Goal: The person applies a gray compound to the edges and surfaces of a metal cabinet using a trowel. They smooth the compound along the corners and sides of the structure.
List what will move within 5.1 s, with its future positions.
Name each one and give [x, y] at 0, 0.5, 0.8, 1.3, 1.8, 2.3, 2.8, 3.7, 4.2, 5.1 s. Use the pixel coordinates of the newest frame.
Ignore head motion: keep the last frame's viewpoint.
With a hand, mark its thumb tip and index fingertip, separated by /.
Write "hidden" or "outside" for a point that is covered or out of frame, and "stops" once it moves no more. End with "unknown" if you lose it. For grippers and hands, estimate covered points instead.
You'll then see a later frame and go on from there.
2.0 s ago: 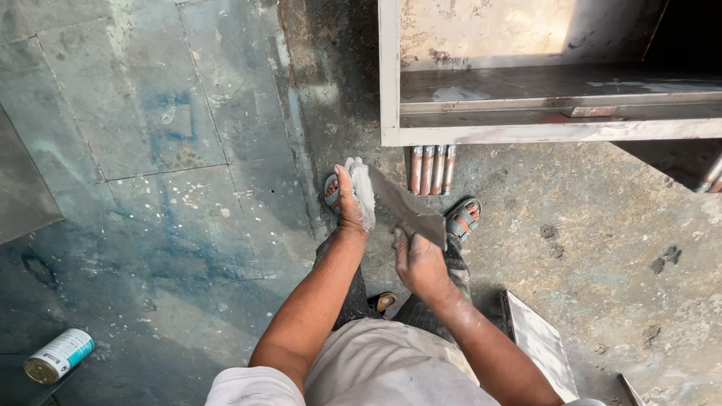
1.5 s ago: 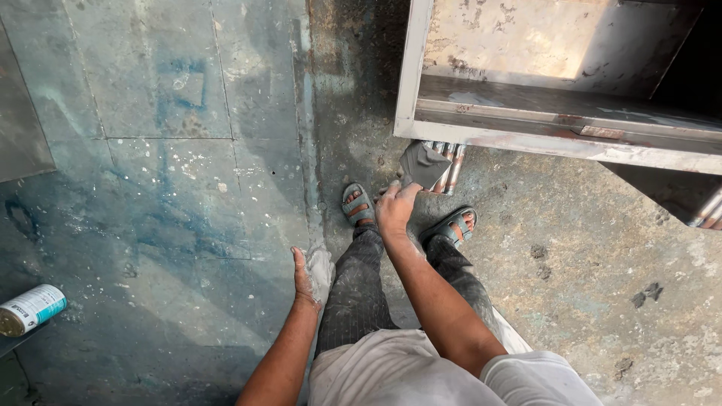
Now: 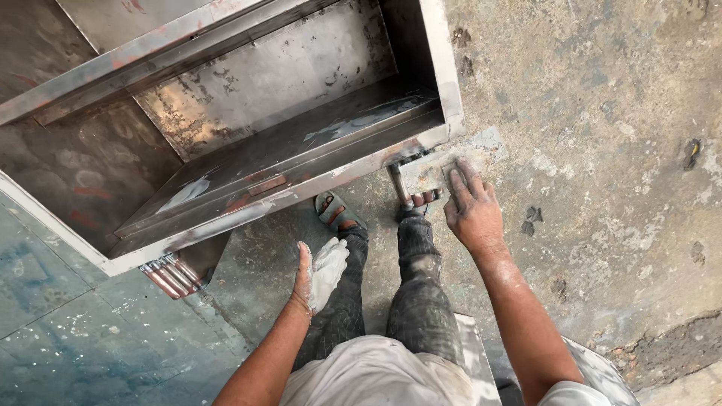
wide metal putty trowel: [452, 162] [450, 137] [436, 156] [409, 172] [392, 191] [412, 189] [433, 177] [473, 111] [500, 85] [457, 4]
left hand: [298, 243]/[338, 239] [354, 239]/[388, 230] [351, 248]/[385, 238] [312, 269]/[349, 258] [299, 273]/[337, 262] [303, 265]/[340, 254] [336, 252]/[370, 246] [331, 252]/[366, 234] [376, 244]/[405, 228] [422, 236]/[446, 216]
right hand: [452, 200]/[453, 168] [452, 187]/[454, 154] [441, 197]/[439, 164] [408, 210]/[405, 178] [391, 230]/[388, 198] [409, 226]/[406, 193] [432, 210]/[428, 180] [522, 126]/[477, 130] [541, 102]/[506, 110] [507, 26]/[473, 31]

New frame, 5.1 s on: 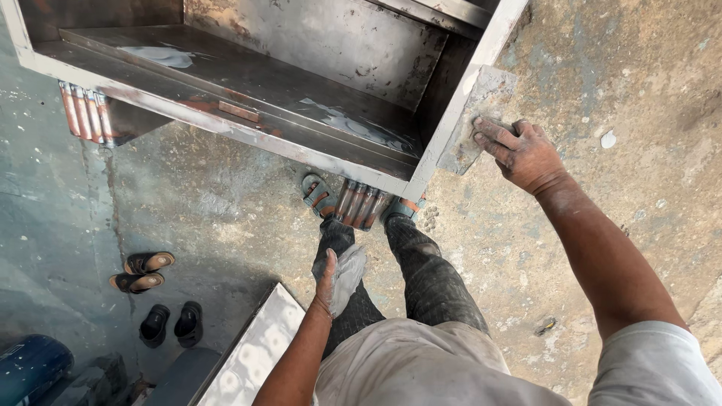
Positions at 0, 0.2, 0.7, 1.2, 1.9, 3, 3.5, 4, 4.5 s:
wide metal putty trowel: [478, 121] [514, 96] [475, 138] [379, 244] [346, 225] [445, 237] [396, 258] [391, 229] [402, 216]
left hand: [327, 257]/[357, 255] [328, 255]/[360, 254] [292, 242]/[327, 245] [228, 230]/[263, 238] [251, 208]/[299, 210] [262, 233]/[312, 221] [271, 224]/[304, 220] [278, 224]/[312, 228] [272, 222]/[305, 229]
right hand: [496, 164]/[473, 147] [516, 139]/[500, 114] [453, 169]/[454, 136] [371, 265]/[379, 236] [348, 268]/[359, 229] [415, 255]/[419, 247] [381, 297]/[403, 267] [376, 248]/[391, 223] [377, 244]/[393, 220]

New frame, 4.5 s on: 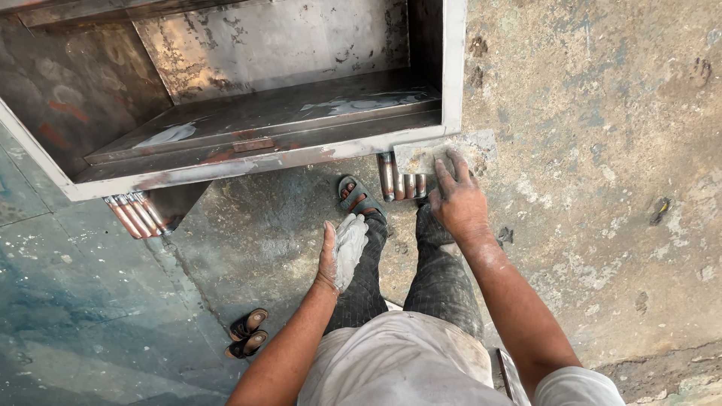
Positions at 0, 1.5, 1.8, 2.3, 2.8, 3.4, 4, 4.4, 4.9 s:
wide metal putty trowel: [444, 153] [453, 198] [473, 222] [704, 151] outside hidden hidden hidden hidden
left hand: [323, 224]/[357, 217] [334, 230]/[365, 226] [329, 232]/[363, 224] outside/[714, 122] outside unknown
right hand: [434, 195]/[438, 162] [467, 217]/[458, 194] [486, 256]/[480, 217] [715, 224]/[685, 191] outside unknown

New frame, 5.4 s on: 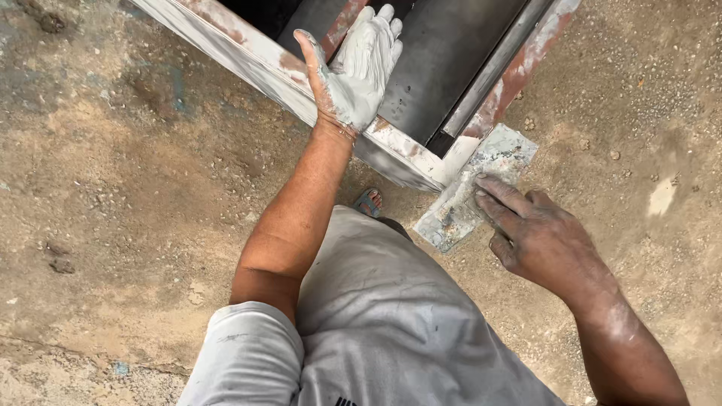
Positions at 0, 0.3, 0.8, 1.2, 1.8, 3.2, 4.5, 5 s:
wide metal putty trowel: [475, 187] [462, 171] [466, 169] [474, 174] [486, 208] [601, 40] [443, 194] [426, 167]
left hand: [289, 31]/[371, 1] [285, 50]/[353, 13] [288, 47]/[349, 9] [288, 44]/[352, 8] [294, 53]/[347, 21] [305, 20]/[385, 11] outside/[337, 92] outside/[334, 92]
right hand: [486, 237]/[475, 195] [479, 218]/[468, 180] [488, 224]/[475, 184] [493, 222]/[477, 185] [503, 242]/[485, 207] [595, 98]/[590, 57] [399, 218]/[420, 189] [371, 195]/[394, 166]

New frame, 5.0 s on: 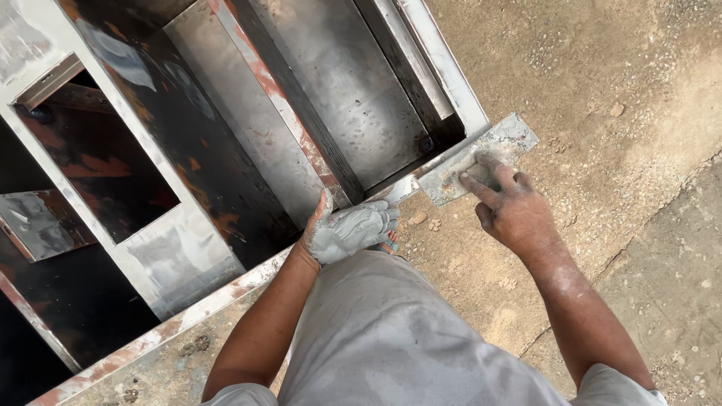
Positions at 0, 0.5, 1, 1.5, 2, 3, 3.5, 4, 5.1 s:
wide metal putty trowel: [478, 159] [457, 171] [453, 167] [335, 225] [360, 151] [465, 61] [418, 182] [580, 188] [425, 165]
left hand: [321, 188]/[385, 205] [296, 202]/[359, 218] [296, 200]/[359, 218] [196, 192]/[266, 177] [228, 150]/[299, 137] [246, 281]/[290, 215] [282, 251]/[298, 190] [235, 239]/[268, 186] [155, 295]/[198, 235]
right hand: [478, 214]/[464, 185] [457, 222]/[443, 194] [456, 212]/[441, 184] [346, 260]/[325, 230] [381, 203]/[376, 155] [489, 96]/[496, 82] [442, 213]/[439, 203] [572, 232]/[568, 199] [456, 191]/[431, 159]

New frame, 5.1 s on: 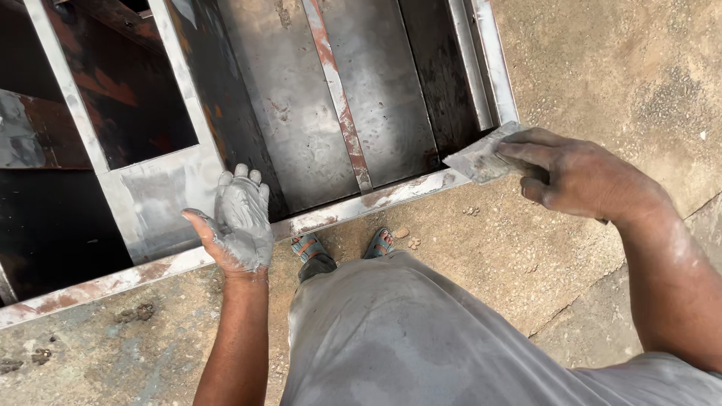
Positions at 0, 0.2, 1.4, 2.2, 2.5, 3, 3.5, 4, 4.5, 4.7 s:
wide metal putty trowel: [487, 155] [500, 205] [534, 188] [376, 185] [380, 195] [463, 198] [518, 223] [532, 210] [558, 219] [558, 211]
left hand: [181, 219]/[228, 175] [212, 179]/[261, 146] [477, 181]/[463, 163] [411, 243]/[400, 236] [411, 248]/[401, 245] [465, 262]/[454, 248] [497, 280]/[481, 264] [451, 293]/[429, 249] [527, 242]/[583, 178] [522, 224]/[562, 140]
right hand: [513, 183]/[494, 150] [530, 226]/[489, 210] [566, 226]/[532, 173] [444, 168]/[419, 150] [486, 152]/[461, 141] [636, 126]/[653, 66] [612, 266]/[572, 210] [541, 252]/[514, 223] [582, 223]/[589, 230] [580, 190]/[582, 213]

